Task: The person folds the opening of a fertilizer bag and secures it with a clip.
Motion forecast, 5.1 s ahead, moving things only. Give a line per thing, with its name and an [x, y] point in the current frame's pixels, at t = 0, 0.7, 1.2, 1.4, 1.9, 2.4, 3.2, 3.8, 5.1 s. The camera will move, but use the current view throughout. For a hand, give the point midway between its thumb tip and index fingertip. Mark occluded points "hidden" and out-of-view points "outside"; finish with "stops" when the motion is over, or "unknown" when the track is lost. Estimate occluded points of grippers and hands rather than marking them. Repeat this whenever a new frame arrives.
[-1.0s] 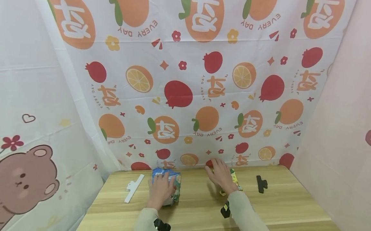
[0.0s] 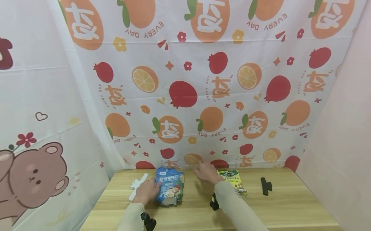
blue fertilizer bag: [170, 186] [170, 186] [170, 186] [170, 187] [170, 187] [171, 185] [169, 184] [169, 186] [166, 194]
left hand: [147, 183] [148, 184] [148, 182] [147, 182] [146, 181] [146, 179] [145, 175] [143, 172] [142, 182]
right hand: [185, 167] [179, 179] [175, 185] [174, 183] [174, 182] [173, 181] [172, 175] [171, 173] [166, 180]

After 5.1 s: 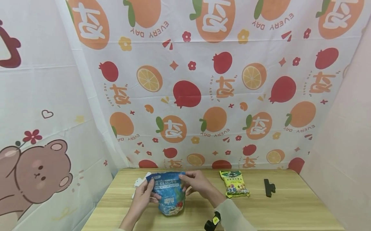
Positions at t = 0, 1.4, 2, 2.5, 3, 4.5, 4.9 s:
blue fertilizer bag: [169, 193] [170, 195] [171, 197] [171, 199] stops
left hand: [145, 181] [143, 180] [145, 184] [147, 190] [146, 191] [145, 195] [145, 196]
right hand: [169, 180] [171, 181] [171, 181] [166, 179] [145, 189] [163, 194] [170, 191]

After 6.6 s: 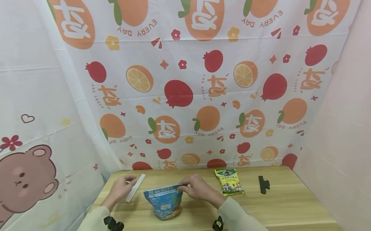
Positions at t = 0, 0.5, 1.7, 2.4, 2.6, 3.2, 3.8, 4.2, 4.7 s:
white bag clip: [135, 187] [135, 187] [135, 187] [136, 186] [137, 183] [147, 172] [160, 176] [164, 181] [166, 185]
left hand: [125, 180] [118, 182] [119, 187] [123, 183] [124, 179] [134, 170] [144, 177] [147, 181] [148, 184]

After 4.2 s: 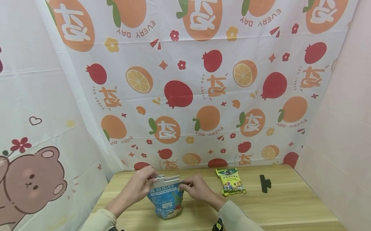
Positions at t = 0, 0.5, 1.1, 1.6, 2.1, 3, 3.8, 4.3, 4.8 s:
blue fertilizer bag: [166, 201] [167, 202] [168, 202] [168, 202] [168, 203] [166, 200] [167, 192] stops
white bag clip: [164, 181] [166, 185] [169, 187] [169, 187] [168, 186] [163, 183] [164, 172] [165, 171] [165, 175]
left hand: [148, 181] [149, 184] [152, 185] [154, 186] [155, 185] [144, 194] [141, 186] [143, 182] [144, 184]
right hand: [169, 190] [170, 190] [171, 189] [170, 194] [168, 191] [168, 187] [169, 184] [168, 182] [165, 182]

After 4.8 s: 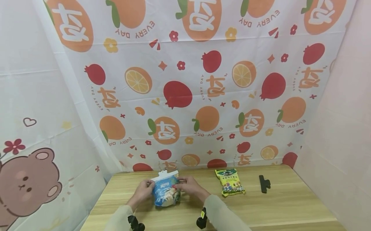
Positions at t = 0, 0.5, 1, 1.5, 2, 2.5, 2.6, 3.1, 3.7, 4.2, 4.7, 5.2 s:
left hand: [144, 185] [144, 185] [148, 172] [180, 170] [203, 177] [212, 178] [212, 179] [214, 180] [215, 181] [213, 183] [214, 186] [217, 188]
right hand: [165, 183] [166, 186] [173, 180] [196, 170] [217, 171] [226, 172] [227, 172] [229, 172] [231, 171] [229, 173] [229, 177] [231, 181]

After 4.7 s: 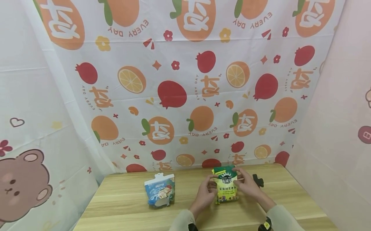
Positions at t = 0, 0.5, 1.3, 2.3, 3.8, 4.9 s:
yellow-green fertilizer bag: [225, 185] [228, 186] [229, 188] [228, 189] [228, 193] [225, 195]
right hand: [223, 176] [225, 180] [227, 183] [228, 184] [228, 186] [214, 188]

